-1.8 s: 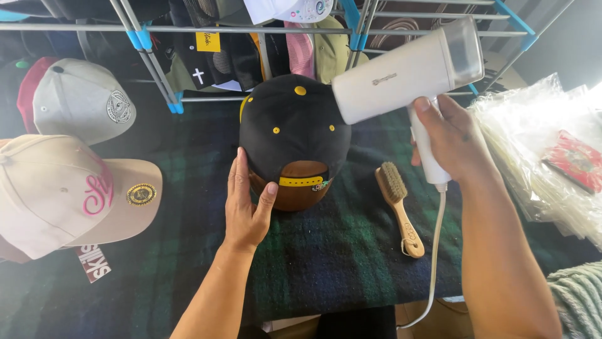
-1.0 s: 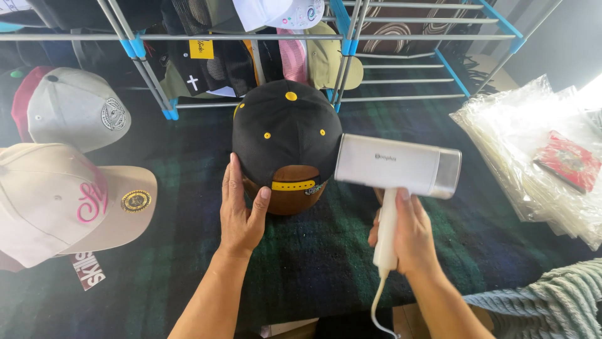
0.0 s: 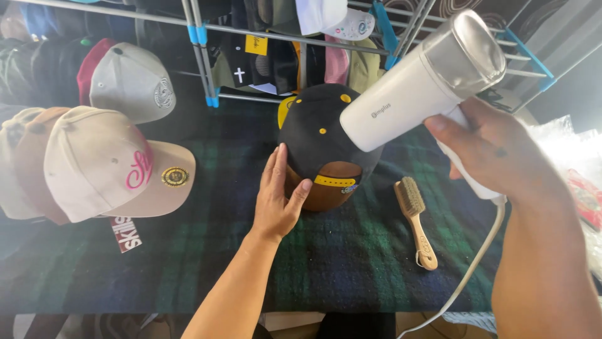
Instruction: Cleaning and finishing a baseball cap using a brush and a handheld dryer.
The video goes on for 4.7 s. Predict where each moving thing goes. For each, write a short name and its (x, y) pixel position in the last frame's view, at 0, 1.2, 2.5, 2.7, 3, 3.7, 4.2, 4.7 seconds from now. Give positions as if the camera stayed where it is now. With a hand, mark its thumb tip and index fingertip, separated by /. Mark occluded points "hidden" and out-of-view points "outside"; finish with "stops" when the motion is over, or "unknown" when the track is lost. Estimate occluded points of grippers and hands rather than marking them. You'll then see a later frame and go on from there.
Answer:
white handheld steamer dryer: (425, 87) (243, 185) (233, 118) (238, 164) (257, 128) (324, 234) (431, 207) (419, 200)
wooden brush: (415, 221) (415, 221) (415, 221) (418, 222) (422, 223) (433, 225) (485, 222) (522, 219)
left hand: (307, 183)/(283, 147) (288, 245)/(275, 193) (244, 143)/(240, 148) (248, 183)/(245, 188) (274, 168)/(260, 148) (344, 279)/(337, 251) (426, 236)/(447, 196) (386, 223)/(393, 219)
right hand: (436, 114)/(436, 112) (278, 216)/(295, 174) (392, 125)/(389, 118) (394, 124)/(390, 118) (393, 131)/(390, 126) (399, 198)/(407, 170) (465, 192)/(473, 173) (395, 119)/(387, 116)

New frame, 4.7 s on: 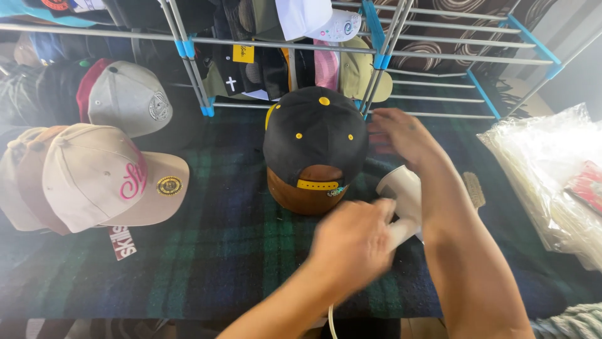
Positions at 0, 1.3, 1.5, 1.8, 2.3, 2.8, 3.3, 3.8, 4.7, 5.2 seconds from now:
white handheld steamer dryer: (403, 200) (406, 226) (406, 226) (406, 226) (406, 226) (406, 226) (406, 226) (406, 226) (406, 226) (422, 218)
black cap with yellow brim: (314, 135) (327, 88) (357, 48) (313, 56) (313, 107) (316, 156) (316, 164) (316, 164) (316, 170) (316, 170)
right hand: (376, 118)/(371, 115) (429, 42)/(425, 20) (446, 29)/(430, 20) (368, 94)/(351, 77) (378, 162)/(360, 152) (363, 228)/(350, 219) (395, 144)/(386, 116) (366, 144)/(352, 128) (386, 136)/(373, 122) (459, 156)/(450, 139)

